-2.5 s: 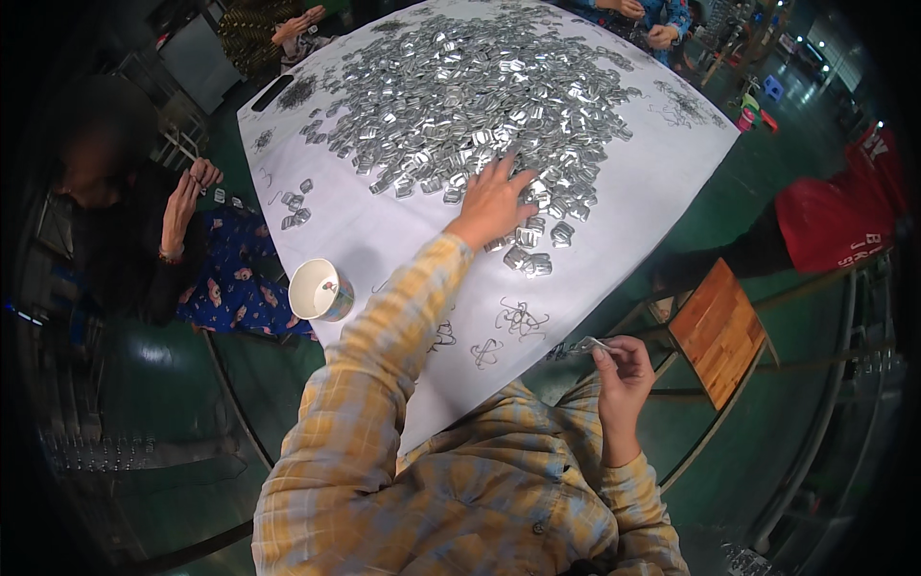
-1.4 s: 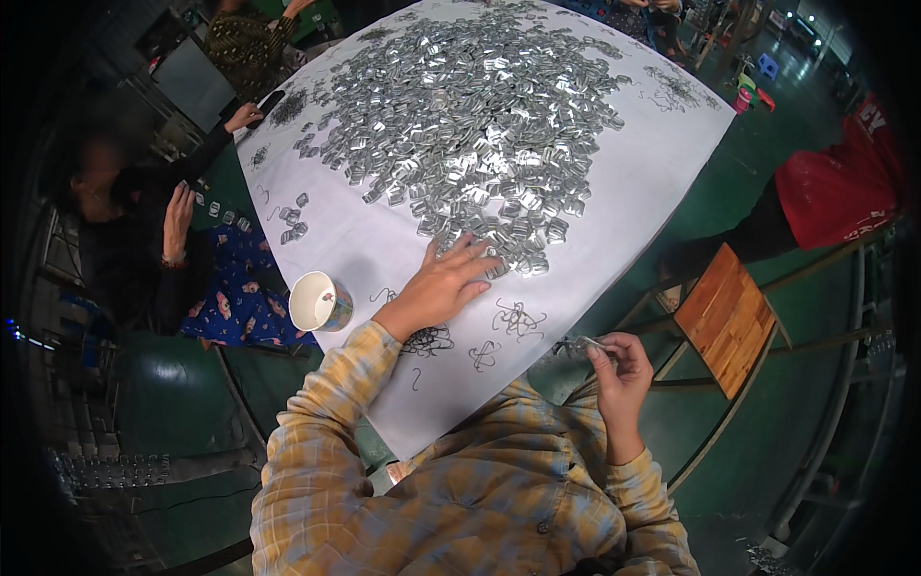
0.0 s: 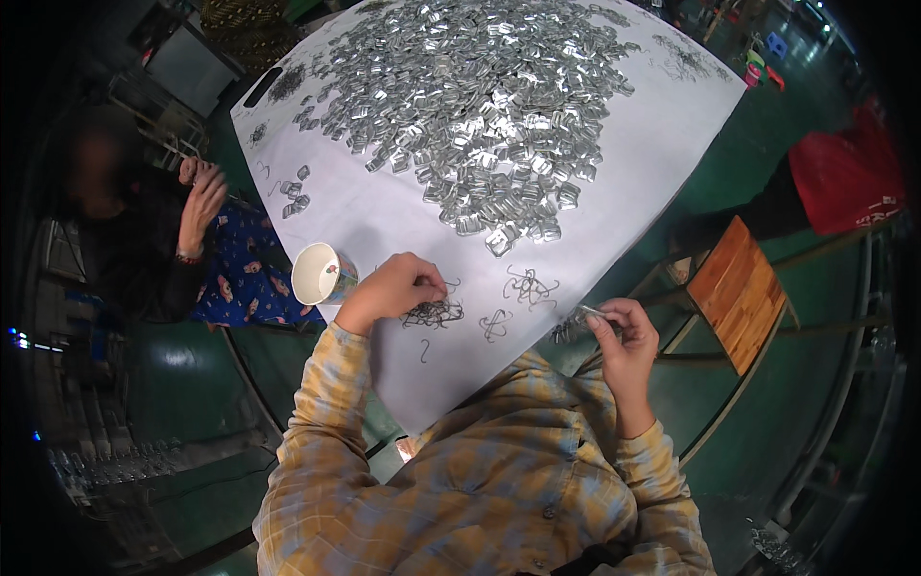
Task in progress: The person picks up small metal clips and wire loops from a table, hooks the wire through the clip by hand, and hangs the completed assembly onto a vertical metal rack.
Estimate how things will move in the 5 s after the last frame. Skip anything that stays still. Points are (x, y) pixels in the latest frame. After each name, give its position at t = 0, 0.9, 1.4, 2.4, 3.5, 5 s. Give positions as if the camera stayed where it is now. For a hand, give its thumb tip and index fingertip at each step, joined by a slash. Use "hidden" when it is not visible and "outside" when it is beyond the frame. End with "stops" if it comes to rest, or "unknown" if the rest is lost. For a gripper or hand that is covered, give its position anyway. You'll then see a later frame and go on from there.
chain of metal clips and wire hooks: (573, 324) (570, 337) (576, 329) (569, 338) (579, 328) (591, 321)
small silver metal clip: (548, 230) (548, 230) (548, 230) (562, 237) (592, 303) (611, 305)
left hand: (436, 293)/(436, 289) (572, 322)/(574, 316) (574, 321)/(577, 315) (576, 335)/(575, 329) (575, 321)/(578, 313) (498, 259)/(494, 255)
right hand: (592, 317)/(601, 309) (583, 334)/(586, 324) (592, 321)/(592, 313) (559, 252)/(568, 232) (590, 307)/(598, 301) (601, 308)/(609, 295)

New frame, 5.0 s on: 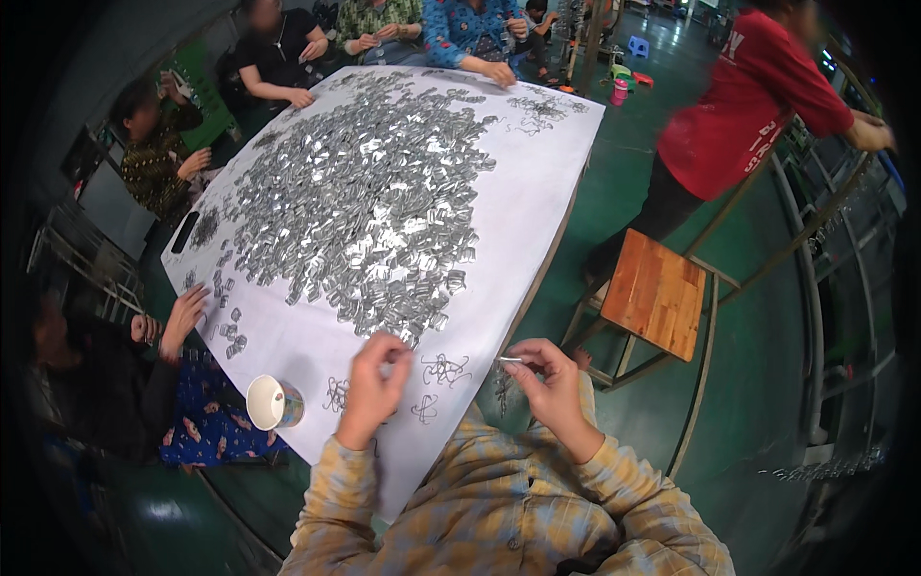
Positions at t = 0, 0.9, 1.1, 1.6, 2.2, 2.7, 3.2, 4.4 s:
chain of metal clips and wire hooks: (504, 379) (498, 380) (496, 385) (492, 398) (508, 399) (507, 387) (495, 387) (501, 373)
small silver metal clip: hidden (436, 321) (436, 321) (441, 313) (475, 303) (509, 344) (499, 368) (510, 364)
left hand: (409, 354)/(404, 352) (491, 380)/(487, 371) (490, 388)/(488, 382) (489, 400)/(485, 395) (501, 400)/(498, 396) (500, 386)/(496, 382) (501, 383)/(495, 377) (374, 381)/(374, 381)
right hand: (508, 365)/(512, 352) (509, 363)/(510, 347) (493, 329)/(494, 311) (441, 314)/(450, 306) (483, 306)/(484, 300) (520, 347)/(519, 333) (510, 373)/(511, 360) (521, 368)/(523, 357)

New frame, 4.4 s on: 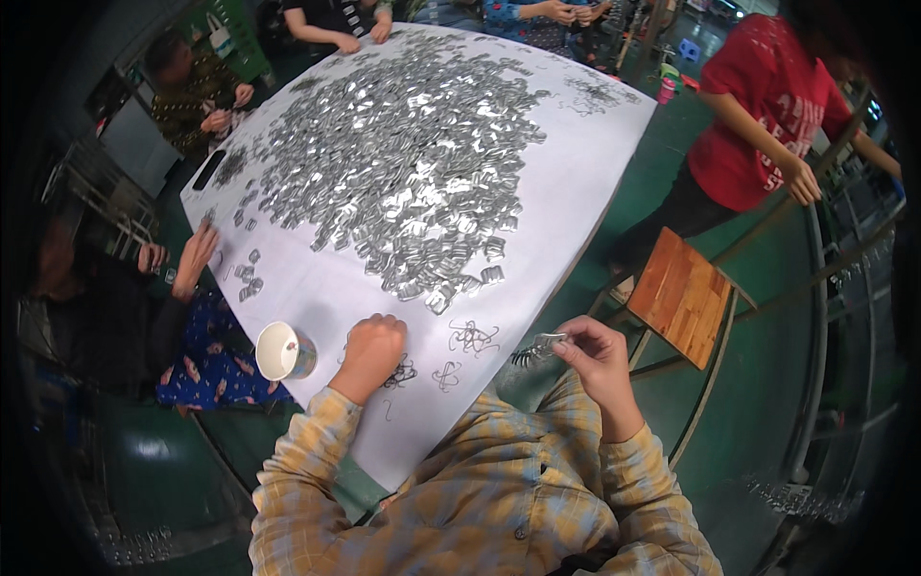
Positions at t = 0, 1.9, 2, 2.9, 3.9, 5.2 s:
chain of metal clips and wire hooks: (532, 350) (515, 364) (515, 364) (513, 363) (514, 361) (522, 362)
small silver metal clip: (492, 274) (492, 274) (492, 274) (492, 274) (492, 274) (518, 338)
left hand: (394, 340)/(394, 340) (507, 350)/(507, 348) (507, 349)/(507, 347) (506, 350)/(506, 348) (507, 356)/(506, 352) (514, 359)/(515, 353)
right hand: (553, 347)/(557, 337) (522, 365)/(523, 353) (522, 365)/(523, 352) (519, 365)/(522, 352) (529, 346)/(525, 337) (529, 346)/(523, 329)

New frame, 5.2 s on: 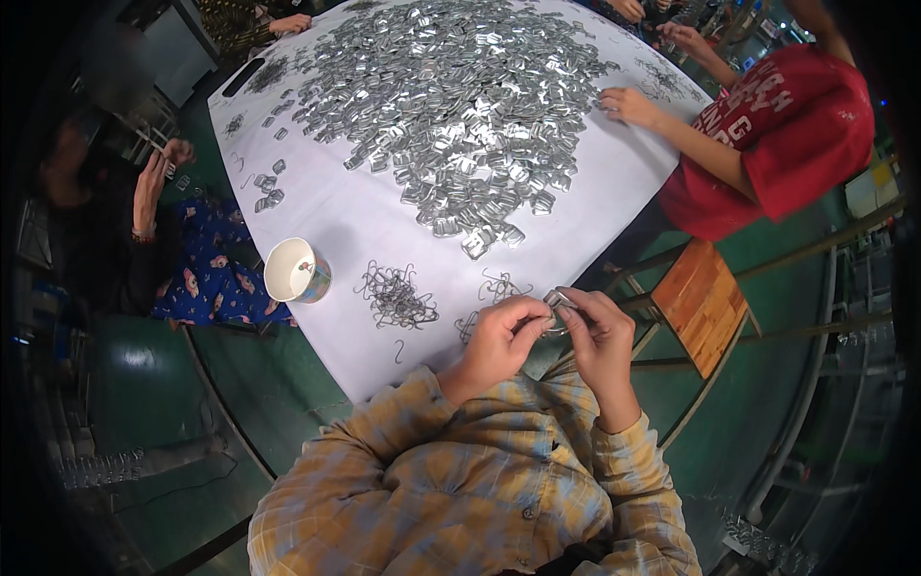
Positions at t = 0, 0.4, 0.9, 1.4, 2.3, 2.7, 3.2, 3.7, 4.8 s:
small silver metal clip: (558, 301) (567, 307) (578, 304) (577, 305) (573, 309) (562, 312) (556, 313) (554, 315) hidden
S-shaped wire hook: hidden hidden hidden hidden hidden hidden hidden (534, 314) (561, 313)
left hand: (544, 322)/(546, 316) (551, 322)/(554, 317) (350, 290)/(351, 295) (368, 270)/(370, 264) (368, 269)/(378, 267) (427, 268)/(427, 263) (397, 281)/(399, 277) (522, 314)/(528, 309) (558, 318)/(567, 308)
right hand: (564, 312)/(563, 293) (579, 314)/(577, 300) (588, 310)/(588, 296) (583, 314)/(584, 299) (578, 316)/(576, 300) (568, 318)/(568, 301) (560, 319)/(560, 305) (554, 324)/(555, 307) (560, 321)/(565, 311)

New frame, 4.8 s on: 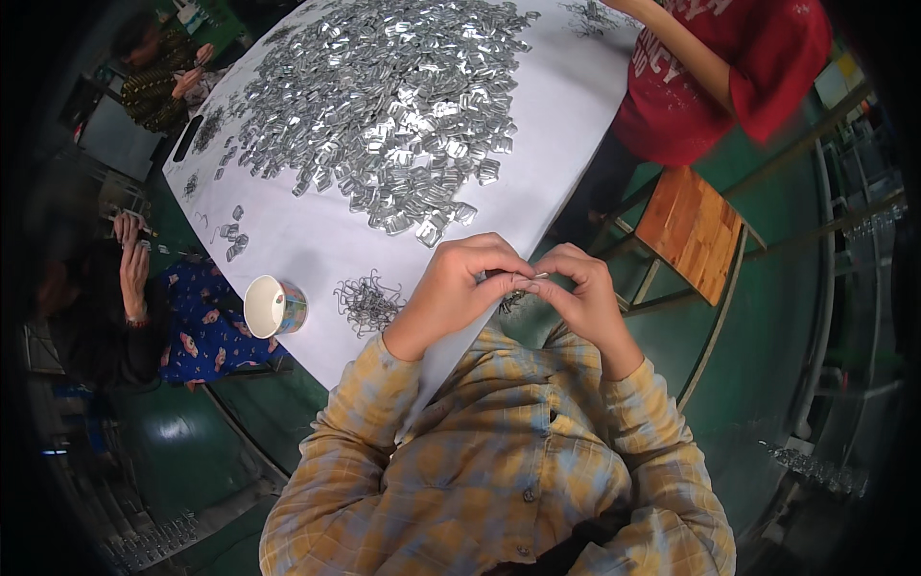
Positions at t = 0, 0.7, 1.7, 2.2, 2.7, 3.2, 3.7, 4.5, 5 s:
chain of metal clips and wire hooks: (514, 295) (529, 294) (524, 297) (522, 298) (523, 299) (542, 284) (542, 301) (539, 291) (538, 302)
small silver metal clip: (463, 213) (463, 213) (533, 283) (529, 286) (540, 284) (565, 272) (570, 276) (566, 279) (563, 282)
tangled bunch of wire hooks: (370, 305) (370, 305) (370, 305) (370, 305) (370, 305) (370, 305) (385, 306) (344, 277) (342, 282)
left hand: (523, 285)/(529, 273) (521, 293)/(523, 290) (524, 296)/(521, 289) (528, 305)/(526, 291) (534, 308)/(531, 297) (370, 304)/(368, 299) (386, 285)/(386, 285) (362, 298)/(362, 291) (396, 315)/(394, 311)
right hand: (528, 287)/(532, 276) (524, 239)/(521, 231) (538, 295)/(533, 272) (533, 291)/(533, 273) (544, 289)/(545, 270) (571, 278)/(575, 263) (576, 280)/(582, 267) (571, 284)/(577, 271) (567, 289)/(573, 276)

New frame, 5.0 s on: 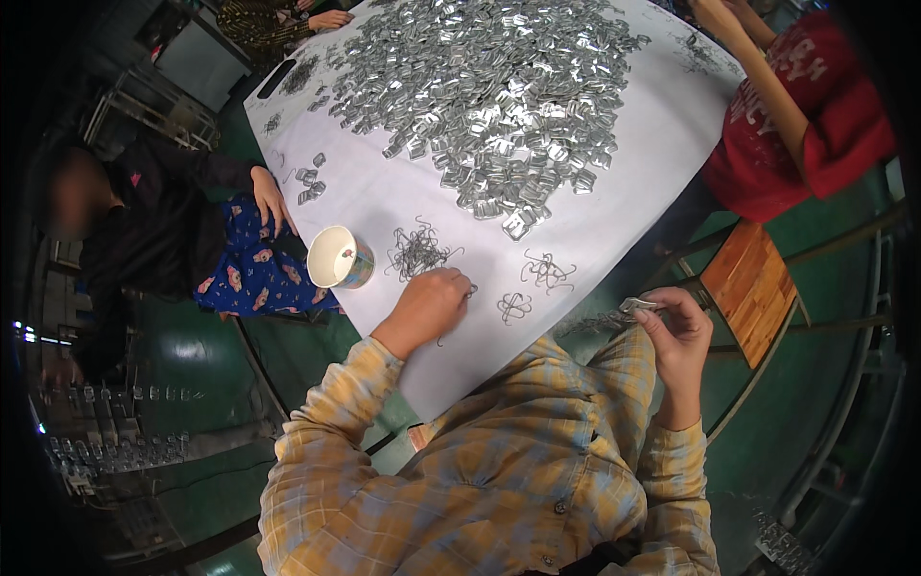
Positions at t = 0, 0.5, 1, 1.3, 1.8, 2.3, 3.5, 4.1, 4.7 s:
chain of metal clips and wire hooks: (607, 318) (606, 312) (591, 311) (584, 316) (583, 321) (584, 320) (589, 315) (594, 311) (599, 312)
small silver metal clip: (638, 305) (629, 304) (604, 303) (596, 306) hidden hidden hidden hidden hidden
small silver metal clip: hidden hidden hidden hidden hidden hidden (609, 219) (603, 288) (625, 296)
S-shaped wire hook: hidden hidden (551, 278) (588, 291) (593, 307) (597, 307) hidden hidden hidden
left hand: (460, 298)/(460, 293) (447, 260)/(452, 246) (538, 278)/(550, 263) (577, 290)/(583, 288) (585, 306)/(588, 308) (590, 309)/(595, 304) (587, 305)/(586, 301) (590, 309)/(576, 300) (460, 278)/(460, 278)
right hand: (637, 313)/(645, 302) (625, 314)/(633, 301) (602, 312)/(612, 291) (596, 316)/(605, 292) (594, 326)/(609, 286) (595, 319)/(613, 278) (600, 220)/(599, 221) (600, 299)/(599, 285) (625, 299)/(625, 293)

